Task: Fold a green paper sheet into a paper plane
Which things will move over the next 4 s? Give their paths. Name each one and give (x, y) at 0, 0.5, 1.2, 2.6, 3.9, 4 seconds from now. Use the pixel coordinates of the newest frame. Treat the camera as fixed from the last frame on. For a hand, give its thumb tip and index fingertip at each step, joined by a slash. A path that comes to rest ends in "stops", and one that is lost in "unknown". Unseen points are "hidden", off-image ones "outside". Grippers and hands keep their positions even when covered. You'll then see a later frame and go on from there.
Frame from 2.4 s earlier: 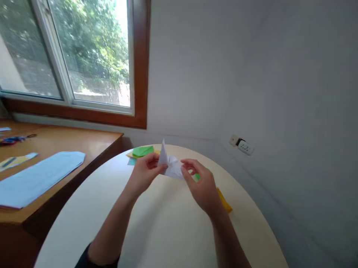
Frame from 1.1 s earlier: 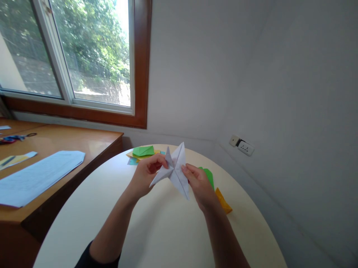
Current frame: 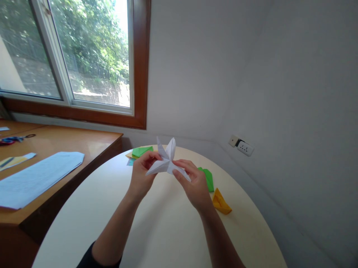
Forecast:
white origami paper: (169, 161) (171, 162) (174, 167) (176, 164) (174, 162) (174, 161)
left hand: (167, 163)/(161, 162) (165, 162)/(158, 161) (171, 166)/(167, 160) (174, 166)/(174, 158) (168, 158)/(168, 147) (166, 156)/(167, 147)
right hand: (173, 170)/(171, 163) (177, 168)/(176, 165) (181, 167)/(185, 167) (176, 166)/(180, 157) (188, 162)/(198, 147) (190, 161)/(198, 146)

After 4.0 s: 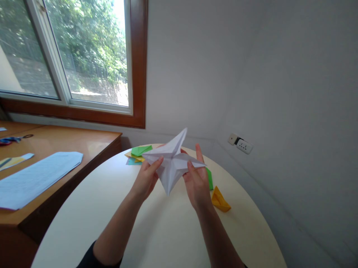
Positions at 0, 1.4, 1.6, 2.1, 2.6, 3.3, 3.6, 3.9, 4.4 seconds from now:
left hand: (165, 155)/(165, 145) (151, 151)/(164, 146) (150, 152)/(162, 146) (148, 152)/(163, 146) (147, 152)/(162, 146) (148, 150)/(163, 144) (147, 151)/(163, 144) (145, 150)/(161, 143) (150, 153)/(158, 143)
right hand: (188, 159)/(197, 145) (201, 156)/(188, 149) (200, 157)/(189, 149) (199, 158)/(192, 153) (195, 158)/(193, 154) (189, 161)/(191, 156) stops

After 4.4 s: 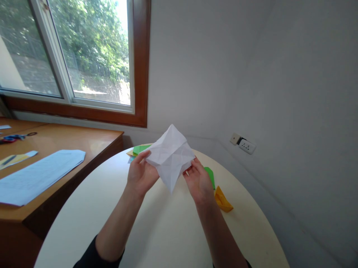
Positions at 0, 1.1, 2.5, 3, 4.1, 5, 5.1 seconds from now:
white origami paper: (171, 156) (166, 159) (160, 154) (161, 157) (163, 165) (168, 173) (169, 174)
left hand: (152, 152)/(160, 142) (148, 158)/(147, 142) (133, 148)/(140, 148) (137, 150)/(146, 145) (144, 145)/(152, 145) (154, 146)/(162, 148) (155, 148)/(163, 148)
right hand: (191, 161)/(192, 155) (190, 158)/(191, 162) (184, 160)/(184, 164) (184, 160)/(184, 165) (182, 163)/(184, 164) (184, 161)/(180, 160) (184, 161)/(180, 160)

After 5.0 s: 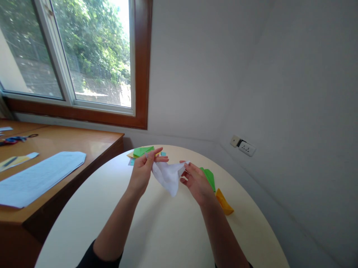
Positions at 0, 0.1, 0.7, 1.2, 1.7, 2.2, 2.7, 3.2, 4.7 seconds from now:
white origami paper: (169, 176) (170, 176) (175, 176) (177, 176) (174, 176) (171, 172) (168, 176) (168, 173) (178, 192)
left hand: (156, 149)/(163, 150) (157, 150)/(164, 151) (163, 153)/(170, 163) (161, 153)/(169, 157) (158, 153)/(162, 151) (161, 154)/(159, 162) (163, 156)/(161, 162) (163, 156)/(159, 161) (169, 184)/(171, 177)
right hand: (185, 164)/(181, 163) (185, 163)/(181, 163) (188, 160)/(184, 163) (195, 159)/(192, 164) (193, 161)/(192, 163) (190, 161)/(190, 164) (184, 163)/(181, 165) (175, 174)/(181, 168) (186, 183)/(184, 177)

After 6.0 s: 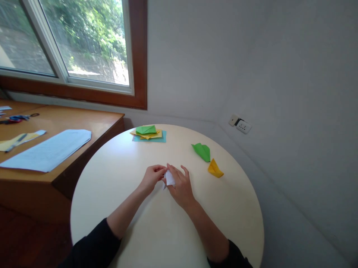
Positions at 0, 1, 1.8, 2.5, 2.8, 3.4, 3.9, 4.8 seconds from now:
right hand: (165, 178)/(165, 164) (186, 176)/(186, 163) (179, 176)/(179, 172) (177, 177)/(179, 178) (174, 177)/(175, 178) (175, 176)/(171, 176) (173, 180)/(177, 177) (174, 176)/(177, 173)

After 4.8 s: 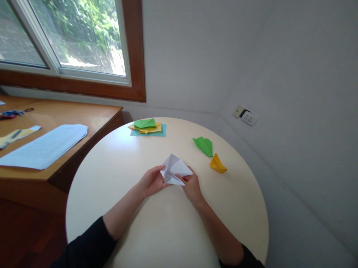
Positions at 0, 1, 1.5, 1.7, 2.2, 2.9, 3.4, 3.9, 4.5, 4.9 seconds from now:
white origami paper: (175, 170) (174, 177) (175, 180) (176, 180) (176, 179) (172, 172) (175, 174) (173, 174) (171, 175) (170, 174)
left hand: (166, 167)/(173, 165) (166, 169)/(173, 172) (168, 172)/(174, 169) (168, 170)/(175, 170) (172, 177)/(175, 171) (172, 174)/(167, 163) (172, 175)/(168, 173) (172, 175)/(166, 173) (174, 177)/(172, 171) (173, 176)/(168, 177)
right hand: (174, 174)/(177, 169) (182, 170)/(178, 170) (177, 173)/(174, 176) (178, 172)/(175, 175) (178, 172)/(175, 175) (176, 174)/(177, 169) (177, 174)/(180, 168) (178, 173)/(183, 159) (177, 174)/(178, 168) (174, 175)/(175, 169)

